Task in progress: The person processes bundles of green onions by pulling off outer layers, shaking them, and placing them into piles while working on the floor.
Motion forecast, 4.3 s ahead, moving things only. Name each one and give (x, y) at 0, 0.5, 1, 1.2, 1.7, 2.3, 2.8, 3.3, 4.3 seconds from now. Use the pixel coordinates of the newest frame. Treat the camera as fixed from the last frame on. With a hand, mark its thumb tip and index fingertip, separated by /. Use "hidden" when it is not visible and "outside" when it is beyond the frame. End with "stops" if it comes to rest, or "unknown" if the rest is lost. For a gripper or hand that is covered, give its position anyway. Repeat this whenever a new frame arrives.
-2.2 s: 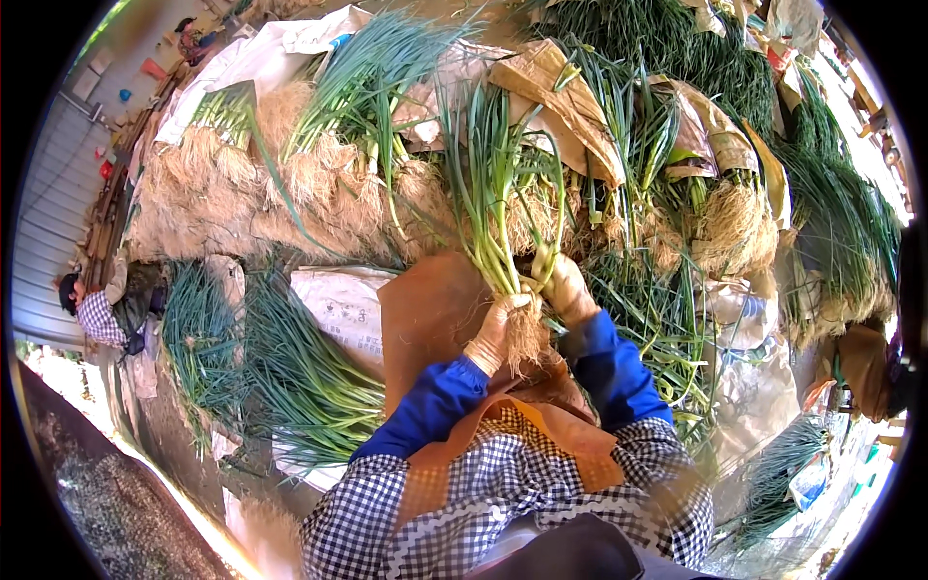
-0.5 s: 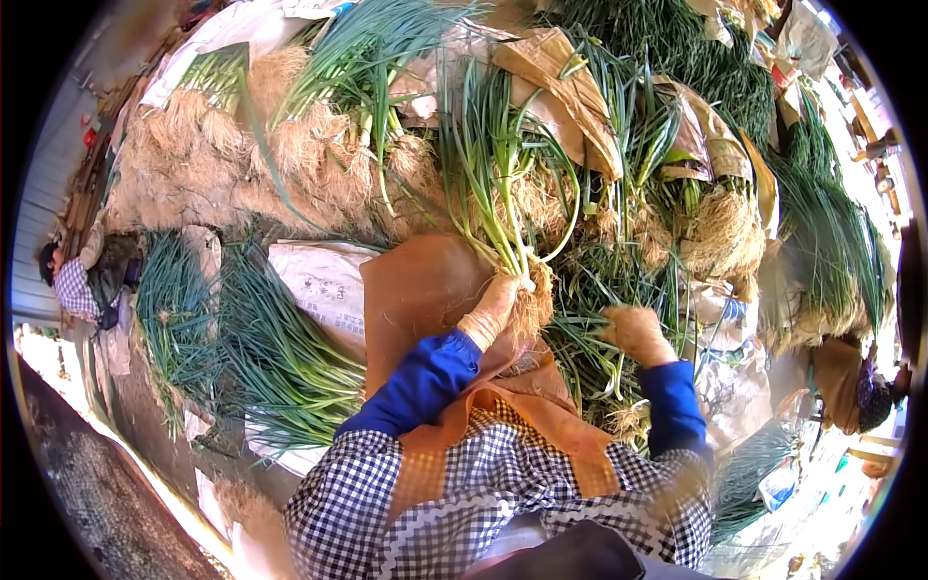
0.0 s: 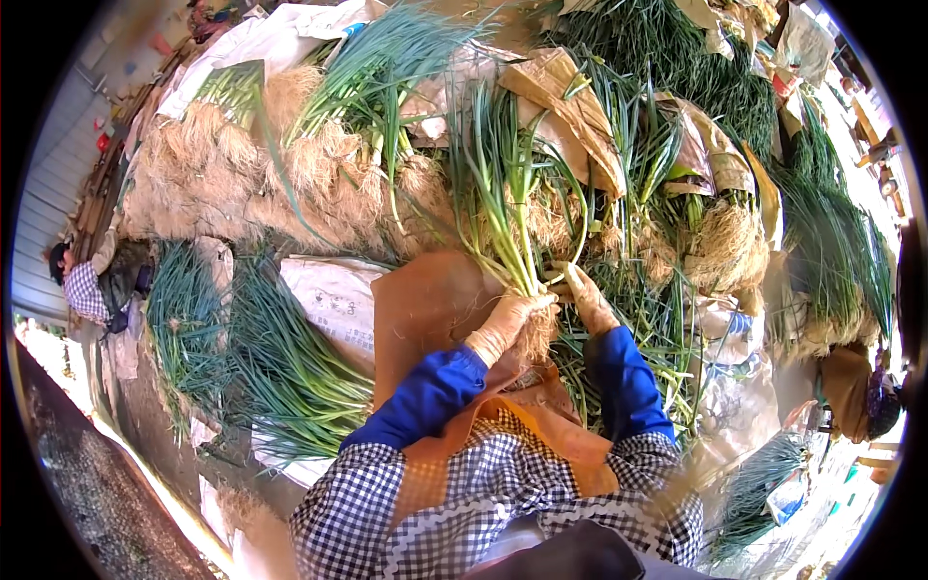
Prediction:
bunch of green onions: (510, 232) (518, 231) (521, 245) (516, 238) (466, 205) (456, 217) (493, 242) stops
left hand: (546, 298)/(548, 283) (556, 309)/(551, 303) (555, 321)/(558, 312) (529, 279)/(541, 286) (470, 270)/(470, 263) (514, 277)/(516, 273) (563, 314)/(561, 302) (560, 309)/(560, 310) (550, 312)/(558, 309)
right hand: (564, 267)/(551, 270) (533, 301)/(540, 290) (577, 337)/(580, 341) (585, 356)/(591, 346) (572, 239)/(565, 227) (568, 248)/(561, 244) (574, 249)/(585, 255) (602, 357)/(615, 357) (577, 266)/(564, 268)

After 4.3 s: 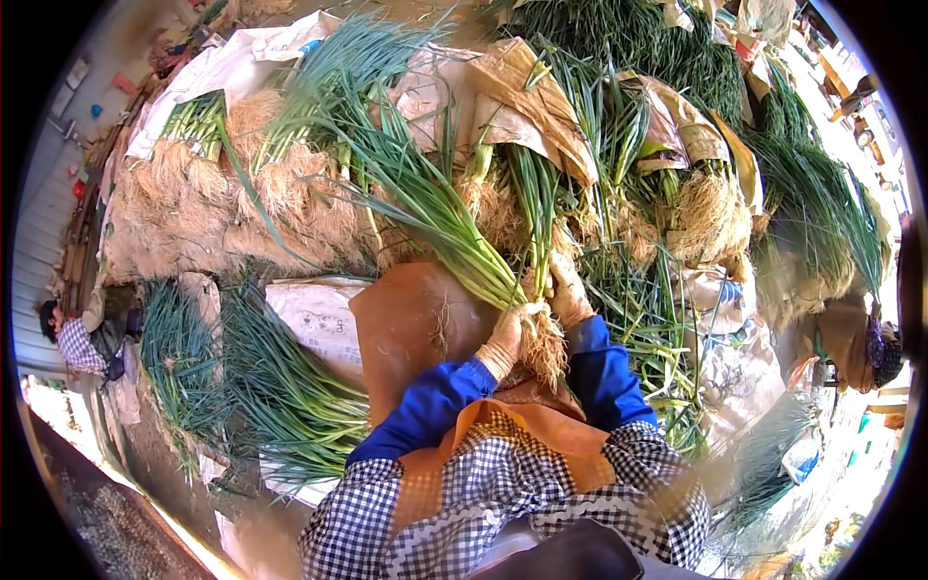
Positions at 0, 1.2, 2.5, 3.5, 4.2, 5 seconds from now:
bunch of green onions: (461, 246) (456, 243) (447, 252) (466, 252) (443, 251) (457, 247)
left hand: (531, 305)/(539, 301) (506, 299)/(516, 295) (510, 299)/(512, 293) (520, 297)/(523, 292) (498, 305)/(502, 301) (492, 311)/(500, 296)
right hand: (551, 255)/(538, 259) (516, 255)/(513, 263) (525, 252)/(530, 241) (569, 315)/(564, 324) (512, 247)/(512, 258) (589, 259)/(594, 265)

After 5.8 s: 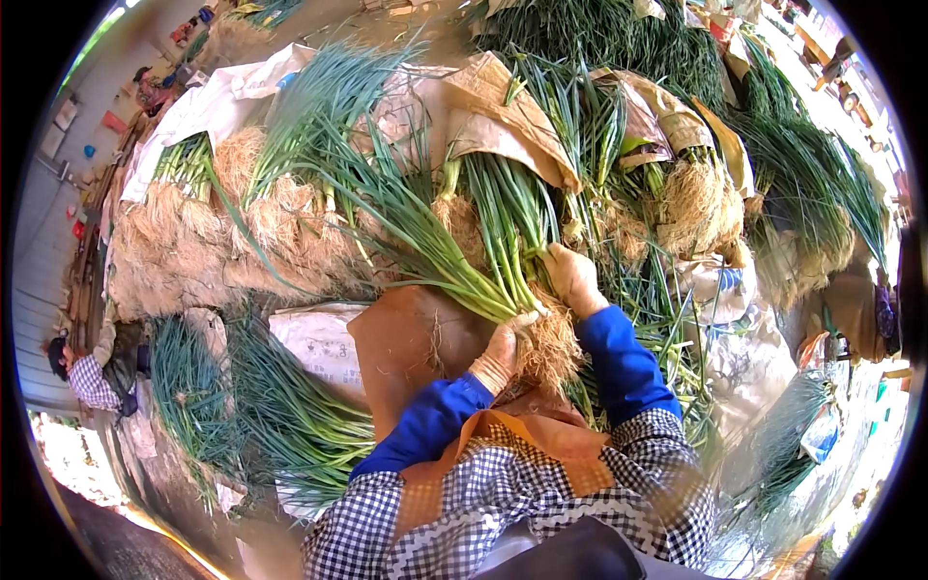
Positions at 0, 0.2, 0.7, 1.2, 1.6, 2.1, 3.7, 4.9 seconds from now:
left hand: (529, 314)/(538, 311) (520, 312)/(529, 308) (523, 313)/(528, 309) (526, 313)/(533, 308) (512, 313)/(524, 310) (505, 315)/(517, 307) (522, 323)/(528, 316) (502, 312)/(518, 312)
right hand: (544, 255)/(549, 246) (597, 326)/(601, 326) (520, 227)/(541, 226) (577, 303)/(572, 314) (553, 251)/(542, 259) (565, 308)/(558, 318) (528, 254)/(545, 254) (584, 304)/(592, 282)

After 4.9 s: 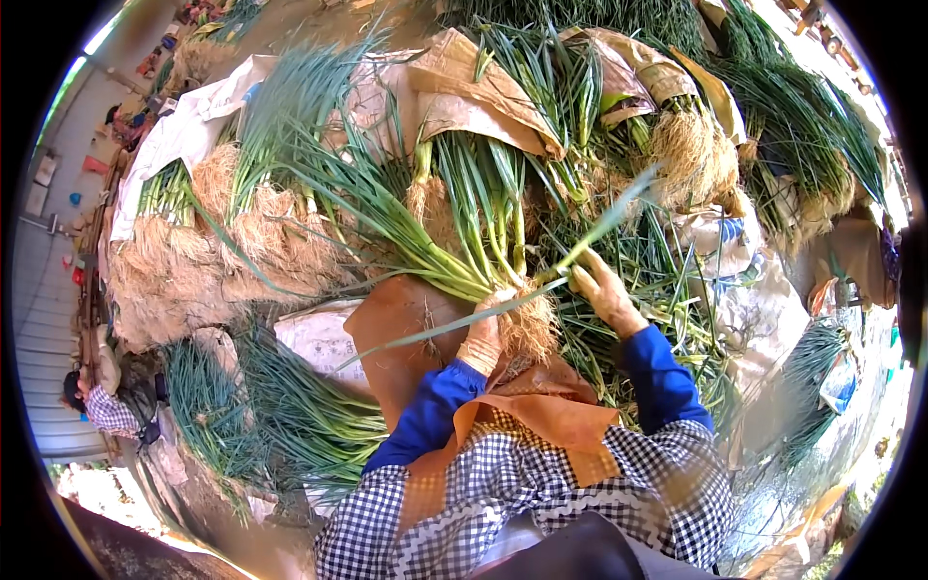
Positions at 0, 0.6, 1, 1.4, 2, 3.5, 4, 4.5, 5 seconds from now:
bunch of green onions: (476, 249) (471, 248) (469, 245) (470, 244) (464, 244) (470, 240) (471, 244) (462, 244) (460, 239)
right hand: (581, 271)/(587, 248) (565, 314)/(572, 310) (564, 286)/(568, 267) (527, 258)/(523, 262) (533, 279)/(528, 250) (525, 258)/(538, 262) (545, 298)/(561, 301) (528, 275)/(529, 280) (505, 208)/(525, 204)

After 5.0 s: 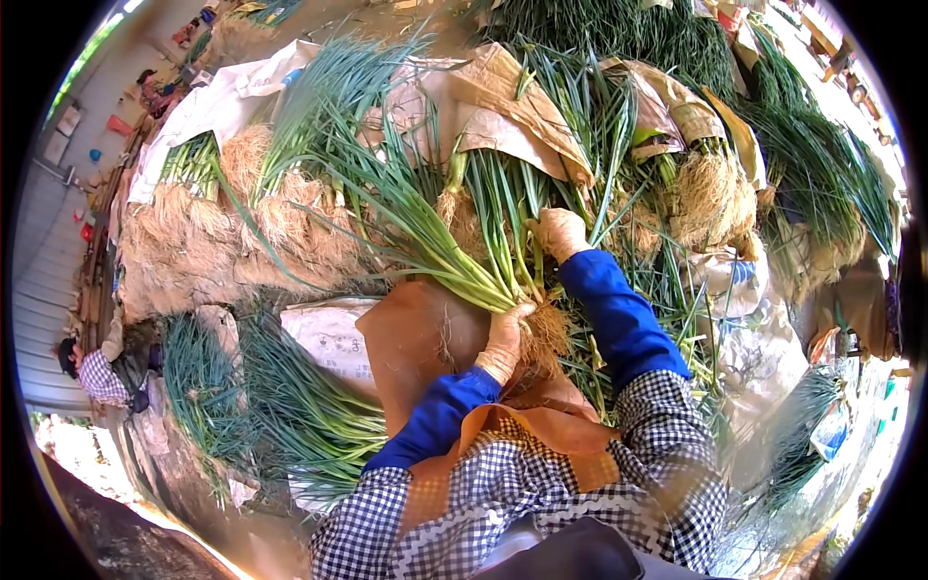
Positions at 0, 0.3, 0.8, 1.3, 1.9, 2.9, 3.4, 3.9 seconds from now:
bunch of green onions: (478, 254) (484, 255) (476, 253) (509, 244) (486, 255) (481, 256) (490, 253) (479, 252)
left hand: (528, 304)/(527, 294) (533, 302)/(528, 290) (528, 302)/(527, 293) (523, 301)/(520, 293) (521, 301)/(525, 294) (511, 304)/(525, 292) (507, 302)/(519, 289) (503, 301)/(515, 294)
right hand: (525, 228)/(544, 226) (538, 226)/(548, 229) (521, 223)/(534, 230) (517, 227)/(522, 236) (559, 292)/(558, 267) (513, 277)/(505, 276) (571, 282)/(567, 291) (548, 340)/(546, 350)

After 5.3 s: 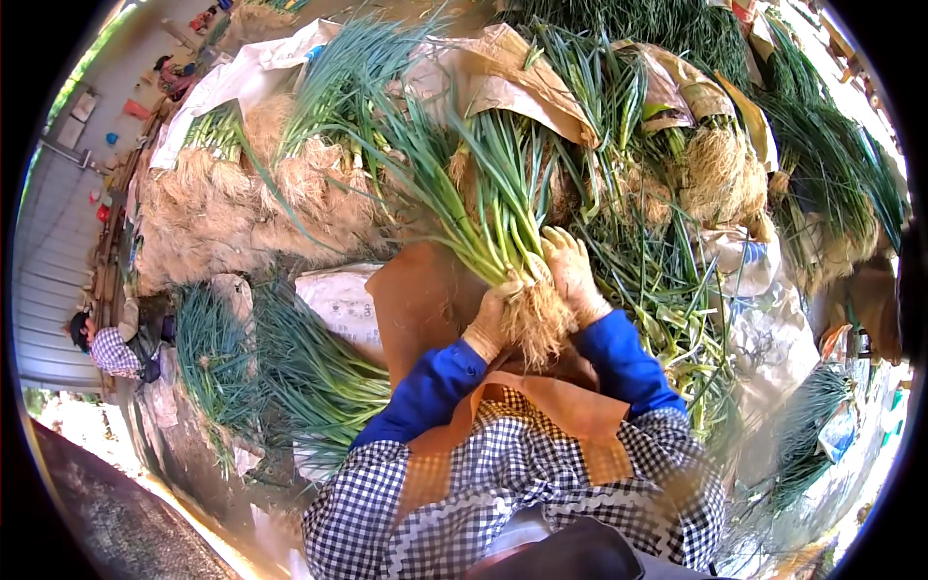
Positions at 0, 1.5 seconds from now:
bunch of green onions: (493, 229) (443, 229)
left hand: (516, 282)/(534, 273) (421, 280)/(453, 251)
right hand: (536, 258)/(540, 237) (585, 297)/(575, 310)

